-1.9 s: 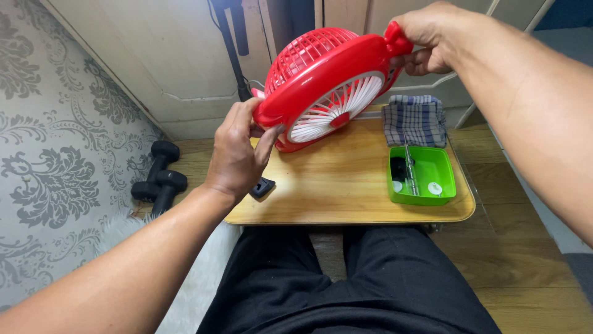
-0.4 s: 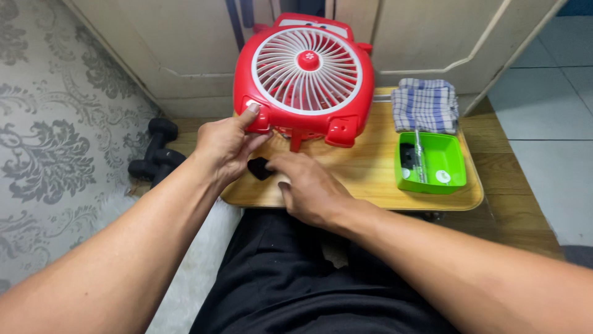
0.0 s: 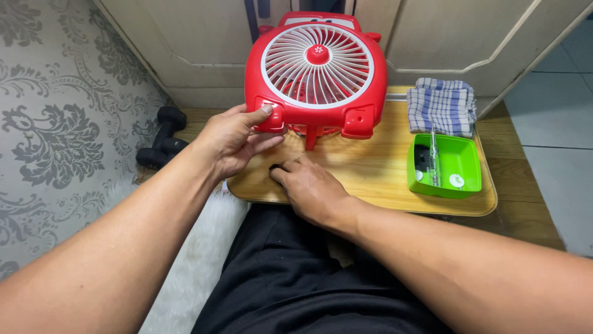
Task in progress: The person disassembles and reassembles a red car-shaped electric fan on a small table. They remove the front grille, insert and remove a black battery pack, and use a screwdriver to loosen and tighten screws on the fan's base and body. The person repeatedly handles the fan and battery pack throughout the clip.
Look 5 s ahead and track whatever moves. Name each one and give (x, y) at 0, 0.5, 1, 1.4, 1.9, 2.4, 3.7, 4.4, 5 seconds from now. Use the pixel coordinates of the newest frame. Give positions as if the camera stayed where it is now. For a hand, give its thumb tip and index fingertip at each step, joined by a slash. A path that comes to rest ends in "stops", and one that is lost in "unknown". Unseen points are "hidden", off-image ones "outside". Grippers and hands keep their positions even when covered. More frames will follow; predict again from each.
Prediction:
red car-shaped fan: (316, 74) (329, 76) (337, 79) (334, 79) (335, 79) (333, 80) (334, 80) (329, 80) (317, 68)
black tire-shaped plastic piece: (276, 172) (330, 146) (294, 106) (285, 101) (283, 118) (284, 125) (290, 122) (277, 93) (279, 52)
left hand: (266, 107)/(271, 106) (277, 112)/(285, 114) (270, 116)/(290, 119) (266, 116)/(289, 120) (268, 117)/(286, 121) (275, 114)/(289, 119) (280, 115)/(289, 120) (281, 82)/(281, 91) (294, 54)/(288, 36)
right hand: (286, 191)/(276, 177) (320, 161)/(329, 140) (291, 110)/(285, 76) (291, 116)/(289, 90) (291, 138)/(284, 113) (290, 144)/(284, 117) (338, 162)/(342, 93) (314, 148)/(338, 82) (331, 86)/(326, 96)

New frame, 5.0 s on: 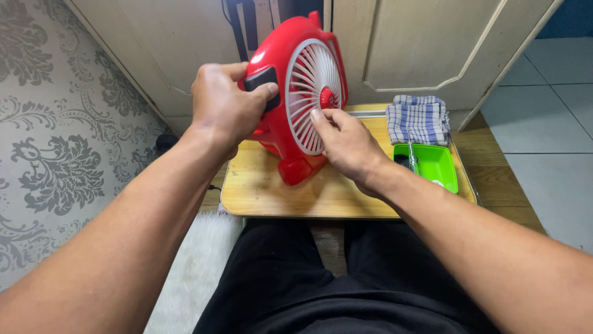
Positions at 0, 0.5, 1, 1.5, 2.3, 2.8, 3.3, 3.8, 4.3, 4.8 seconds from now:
red car-shaped fan: (298, 97) (314, 83) (332, 91) (322, 123) (317, 129) (316, 134) stops
black tire-shaped plastic piece: (263, 87) (300, 88) (348, 130) hidden hidden hidden hidden hidden hidden hidden
clear-handled screwdriver: (412, 158) (412, 158) (412, 158) (412, 158) (412, 158) (415, 158) (403, 147) (357, 170) (341, 177) (352, 173)
left hand: (276, 88)/(271, 73) (303, 103)/(296, 57) (349, 144)/(344, 98) (349, 181)/(344, 153) (333, 176)/(343, 174) (331, 193)/(336, 185) (333, 193)/(335, 183) (335, 193)/(336, 181) (336, 191)/(335, 185) (336, 191)/(336, 187)
right hand: (312, 112)/(310, 121) (354, 60)/(319, 113) (354, 93)/(341, 104) (364, 146)/(347, 140) (361, 164)/(351, 168) (413, 172)/(431, 160) (400, 151)/(399, 137) (361, 175)/(354, 167) (354, 169)/(346, 168) (360, 174)/(353, 169)

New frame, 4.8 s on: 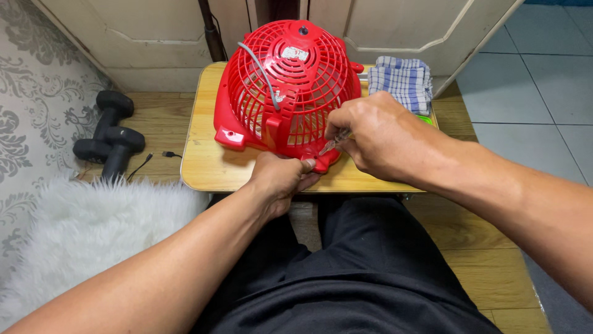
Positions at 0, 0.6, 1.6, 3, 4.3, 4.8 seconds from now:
clear-handled screwdriver: (335, 142) (325, 146) (328, 150) (321, 141) hidden hidden
right hand: (343, 144)/(335, 137) (328, 141)/(340, 135) (324, 143)/(334, 134) (327, 146)/(331, 131) (316, 152)/(329, 138) (327, 149)/(341, 131)

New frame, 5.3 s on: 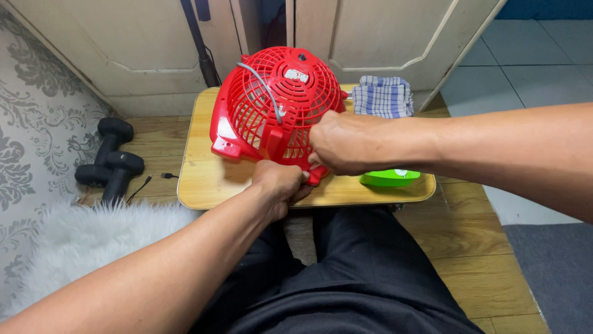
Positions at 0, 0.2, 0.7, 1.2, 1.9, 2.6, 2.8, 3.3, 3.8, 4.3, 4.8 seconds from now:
red car-shaped fan: (277, 111) (279, 111) (280, 108) (278, 109) (281, 107) (282, 102) (282, 103) (280, 104) (284, 110) stops
clear-handled screwdriver: (315, 166) (315, 164) (317, 159) (317, 161) (313, 158) hidden hidden hidden (383, 117) (384, 139) (375, 152)
left hand: (308, 173)/(305, 169) (307, 172)/(305, 166) (306, 173)/(303, 167) (302, 163)/(306, 162) (306, 164)/(308, 161) (306, 162)/(307, 161) (305, 163)/(306, 157) (305, 163)/(306, 158) (305, 164)/(308, 168) (294, 167)/(296, 172) (218, 149)/(221, 149)
right hand: (322, 164)/(337, 153) (321, 166)/(307, 153) (326, 158)/(325, 151) (331, 162)/(335, 161) (324, 152)/(327, 148) (328, 155)/(331, 150) (329, 157)/(332, 151) (318, 160)/(328, 149) (389, 119)/(394, 143) (387, 163)/(379, 154) (377, 173)/(372, 165)

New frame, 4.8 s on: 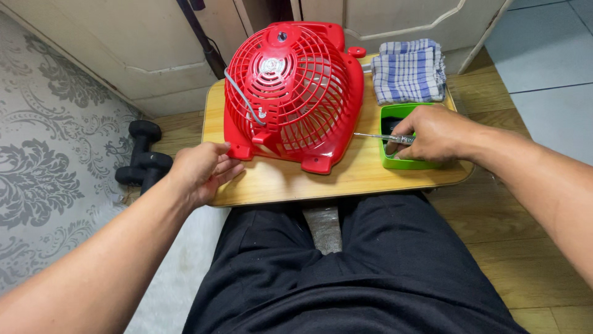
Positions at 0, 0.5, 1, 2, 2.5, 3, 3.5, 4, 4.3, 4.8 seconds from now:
red car-shaped fan: (293, 97) (295, 99) (292, 99) (292, 99) (285, 94) (280, 52) (268, 89) (273, 100) (265, 106) (274, 97)
black tire-shaped plastic piece: hidden hidden hidden hidden hidden hidden hidden (256, 159) (261, 166) (266, 150)
black tire-shaped plastic piece: (391, 126) (394, 135) (393, 94) (213, 127) (218, 132) (231, 128) (180, 96) (206, 82) (256, 96) (379, 103)
clear-handled screwdriver: (391, 138) (393, 121) (416, 89) (392, 132) (375, 161) stops
left hand: (226, 150)/(230, 148) (235, 147)/(237, 147) (247, 112)/(235, 102) (213, 115)/(223, 123) (218, 117)/(227, 137) (223, 115)/(238, 123) (168, 81)/(189, 88) (225, 93)/(197, 62) (274, 113)/(257, 64) (298, 167)/(273, 78)
right hand: (398, 159)/(391, 151) (396, 137)/(400, 122) (404, 94)/(400, 97) (355, 110)/(359, 119) (318, 127)/(316, 127) (302, 34)/(329, 14) (239, 136)/(222, 119) (236, 156)/(232, 111) (266, 84)/(268, 60) (386, 96)/(383, 81)

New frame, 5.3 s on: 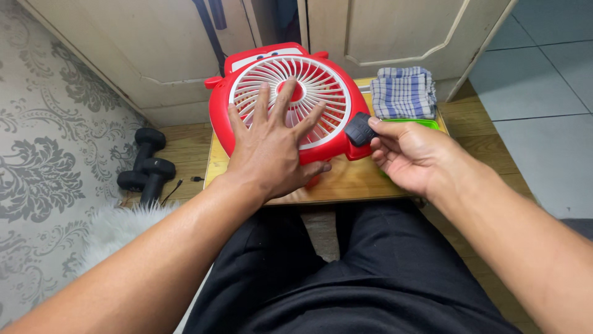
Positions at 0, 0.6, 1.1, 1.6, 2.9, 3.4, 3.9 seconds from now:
red car-shaped fan: (289, 107) (286, 104) (287, 105) (286, 105) (279, 113) (281, 109) (279, 105)
black tire-shaped plastic piece: hidden hidden hidden hidden (243, 174) (236, 159) (217, 96)
black tire-shaped plastic piece: (360, 130) (360, 132) (360, 132) (358, 134) (335, 132) (339, 150) (300, 171)
left hand: (329, 171)/(325, 101) (325, 167)/(338, 113) (326, 167)/(336, 113) (324, 168)/(335, 112) (346, 141)/(348, 155) (338, 141)/(336, 139) (304, 164)/(296, 171)
right hand: (372, 120)/(374, 123) (373, 129)/(377, 133) (370, 128)/(360, 130) (365, 131)/(355, 133) (343, 130)/(343, 136) (345, 135)/(352, 137) (311, 135)/(319, 146)

